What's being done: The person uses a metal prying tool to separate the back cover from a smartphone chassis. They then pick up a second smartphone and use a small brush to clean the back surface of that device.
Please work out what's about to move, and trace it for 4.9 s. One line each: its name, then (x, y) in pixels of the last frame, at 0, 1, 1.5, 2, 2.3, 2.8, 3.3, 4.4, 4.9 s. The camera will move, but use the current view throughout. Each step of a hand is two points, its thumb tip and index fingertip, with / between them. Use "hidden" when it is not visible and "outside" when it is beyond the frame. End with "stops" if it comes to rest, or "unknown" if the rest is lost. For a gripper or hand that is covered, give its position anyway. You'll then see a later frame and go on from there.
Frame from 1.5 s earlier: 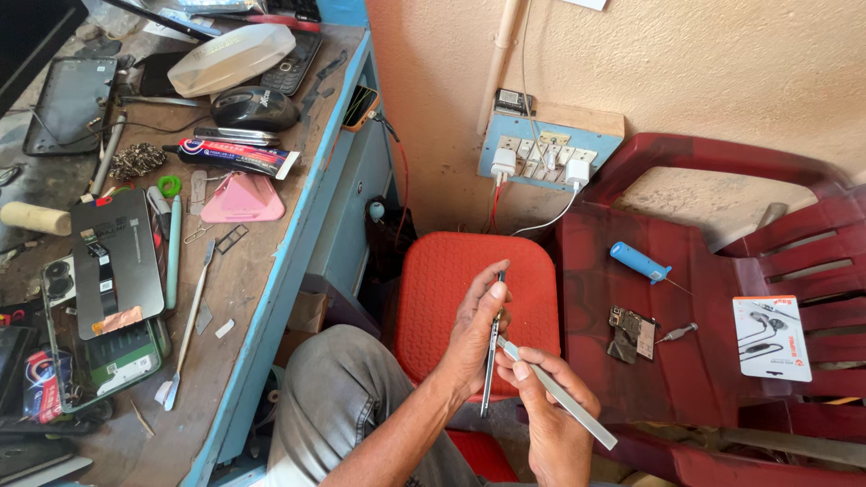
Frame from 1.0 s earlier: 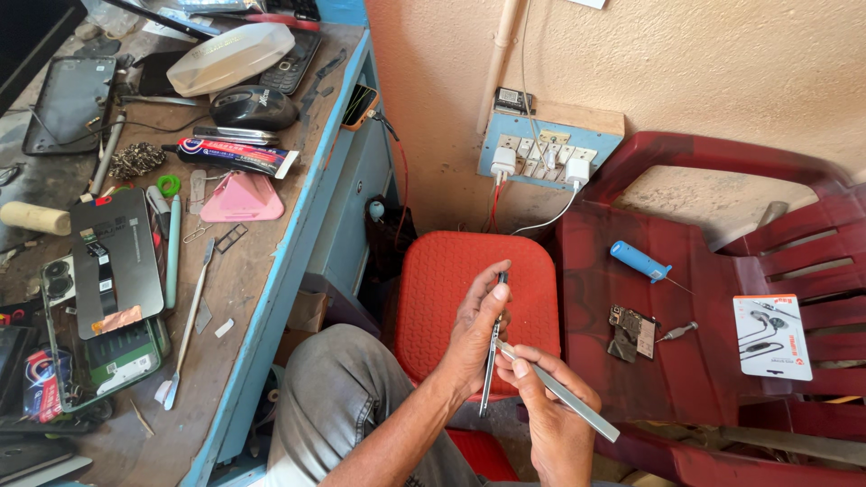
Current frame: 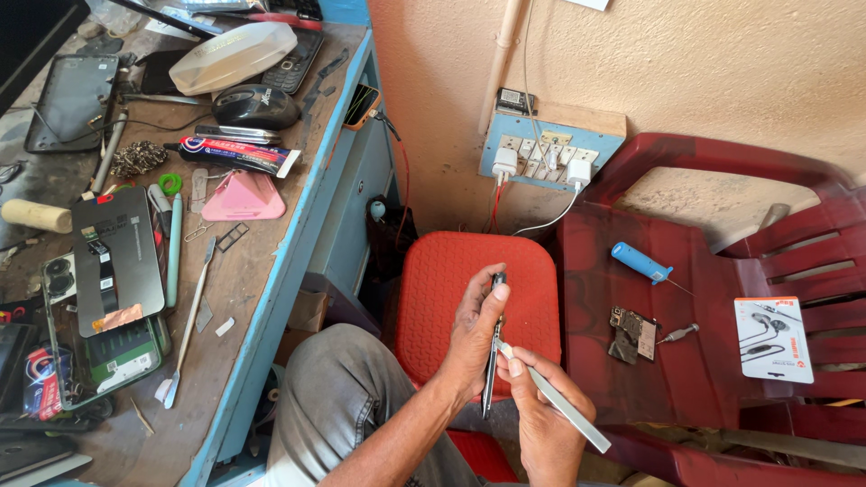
left hand: (502, 289)/(504, 271) (500, 290)/(501, 272) (498, 290)/(502, 271) (495, 290)/(499, 269) (496, 292)/(500, 271) (499, 293)/(501, 271) (496, 291)/(499, 272) (483, 286)/(481, 270) (488, 291)/(488, 270)

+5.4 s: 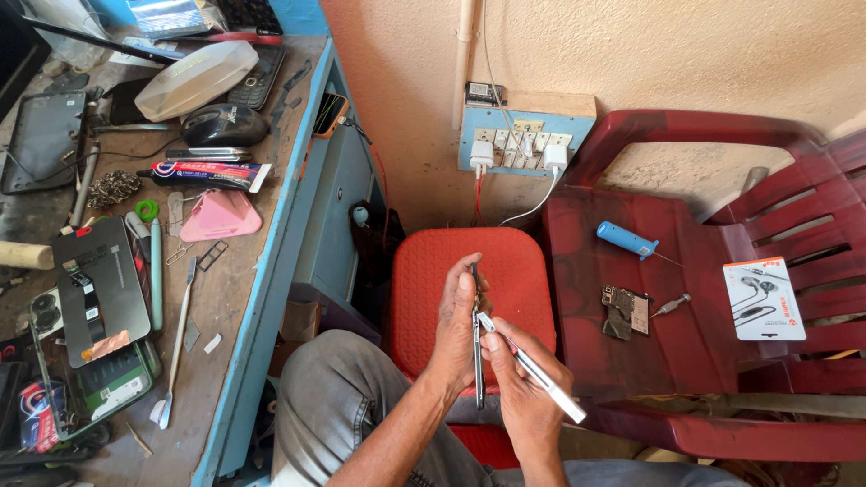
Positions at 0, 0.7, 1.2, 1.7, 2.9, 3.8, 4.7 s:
flat silver metal prying tool: (532, 367) (544, 360) (554, 352) (555, 350) (558, 349) (538, 376) (527, 384)
left hand: (463, 278)/(479, 258) (466, 276)/(496, 263) (479, 279)/(506, 271) (482, 279)/(508, 275) (495, 284)/(515, 281) (474, 275)/(488, 270) (472, 274)/(480, 266)

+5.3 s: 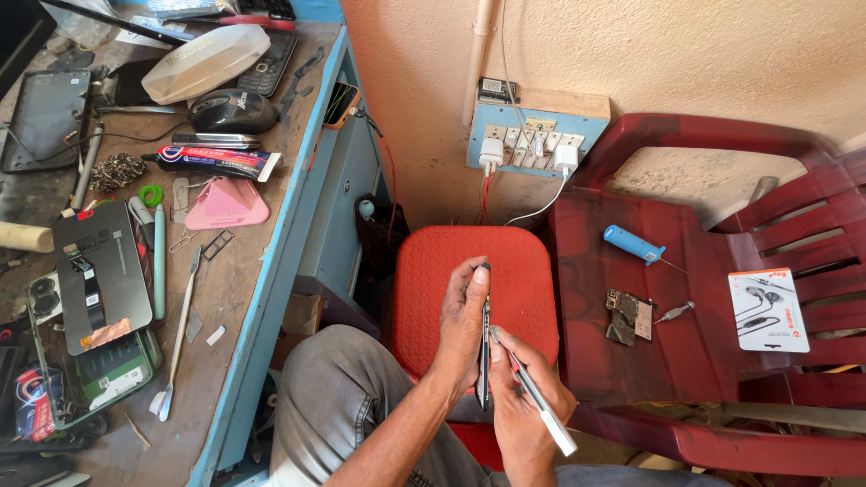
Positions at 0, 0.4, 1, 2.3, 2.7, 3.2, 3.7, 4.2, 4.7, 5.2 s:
opened smartphone chassis: (484, 337) (484, 328) (477, 326) (474, 324) (473, 323) (470, 322) (469, 323) (468, 322) (486, 338) (487, 330)
flat silver metal prying tool: (532, 390) (507, 401) (520, 391) (515, 395) (506, 403) (509, 402) (513, 395) (514, 396) (564, 369) (546, 364)
left hand: (479, 275)/(485, 263) (480, 277)/(473, 262) (465, 275)/(463, 259) (459, 273)/(455, 259) (459, 278)/(449, 260) (463, 280)/(440, 258) (453, 274)/(444, 255) (450, 274)/(456, 259) (484, 275)/(495, 276) (484, 269)/(498, 273)
right hand: (495, 349)/(505, 332) (491, 356)/(498, 341) (486, 352)/(496, 335) (484, 354)/(493, 336) (483, 353)/(491, 338) (483, 356)/(489, 341) (478, 354)/(486, 336) (480, 354)/(490, 334) (525, 342)/(528, 329) (519, 344)/(514, 329)

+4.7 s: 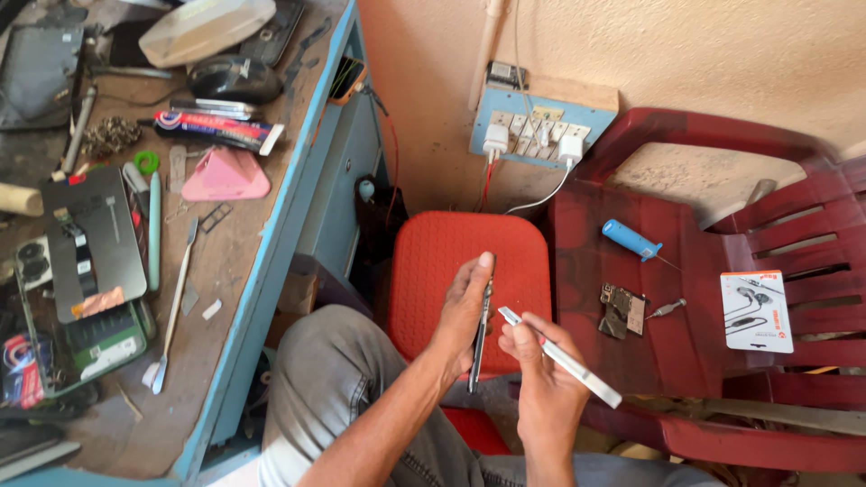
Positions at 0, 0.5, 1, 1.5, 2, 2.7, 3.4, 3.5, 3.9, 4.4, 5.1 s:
flat silver metal prying tool: (560, 357) (542, 352) (546, 352) (544, 355) (542, 358) (522, 301) (572, 339) (565, 351) (528, 359) (548, 365) (541, 359)
left hand: (483, 261)/(493, 263) (483, 255)/(496, 260) (486, 257)/(499, 259) (488, 259)/(501, 255) (494, 262)/(503, 262) (478, 247)/(490, 246) (464, 246)/(474, 244) (458, 249)/(469, 244) (458, 252)/(471, 248) (462, 253)/(472, 247) (481, 256)/(495, 265)
right hand: (522, 329)/(525, 316) (515, 331)/(510, 316) (515, 328)/(511, 314) (512, 329)/(508, 317) (507, 327)/(506, 317) (519, 311)/(506, 330) (553, 333)/(560, 330) (543, 332)/(552, 335) (527, 347)/(516, 321) (538, 334)/(528, 322) (522, 343)/(518, 331)

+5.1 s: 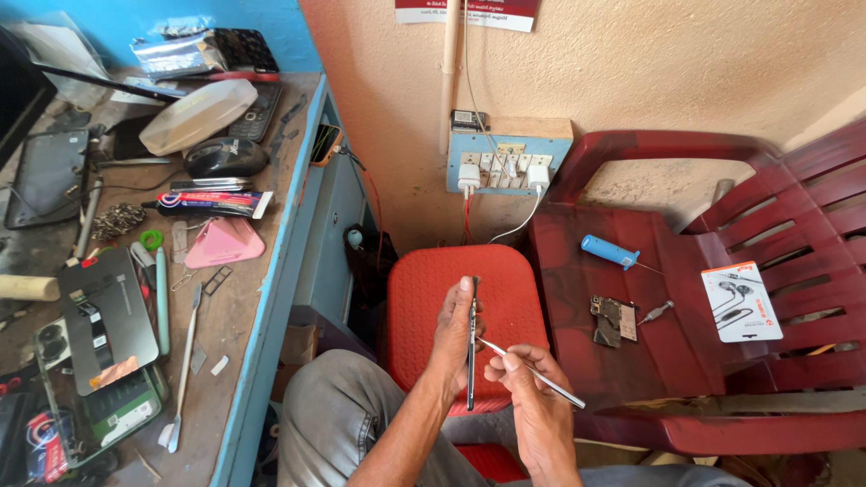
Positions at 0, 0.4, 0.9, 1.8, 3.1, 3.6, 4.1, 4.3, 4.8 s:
flat silver metal prying tool: (532, 372) (535, 381) (534, 381) (533, 385) (523, 398) stops
right hand: (512, 359)/(508, 348) (511, 358)/(506, 350) (504, 365)/(500, 350) (500, 366)/(496, 351) (488, 373)/(491, 357) stops

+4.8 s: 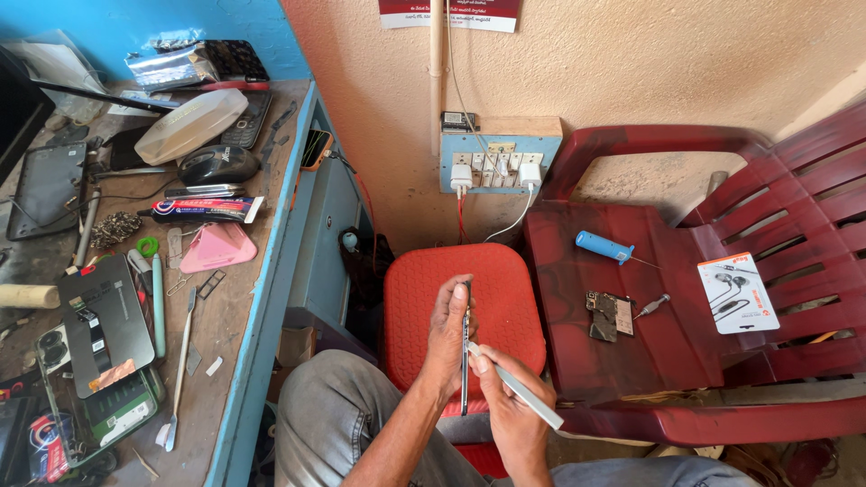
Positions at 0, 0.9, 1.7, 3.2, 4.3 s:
right hand: (481, 362)/(482, 347) (481, 359)/(481, 346) (474, 363)/(479, 345) (504, 357)/(500, 336) (476, 360)/(477, 339)

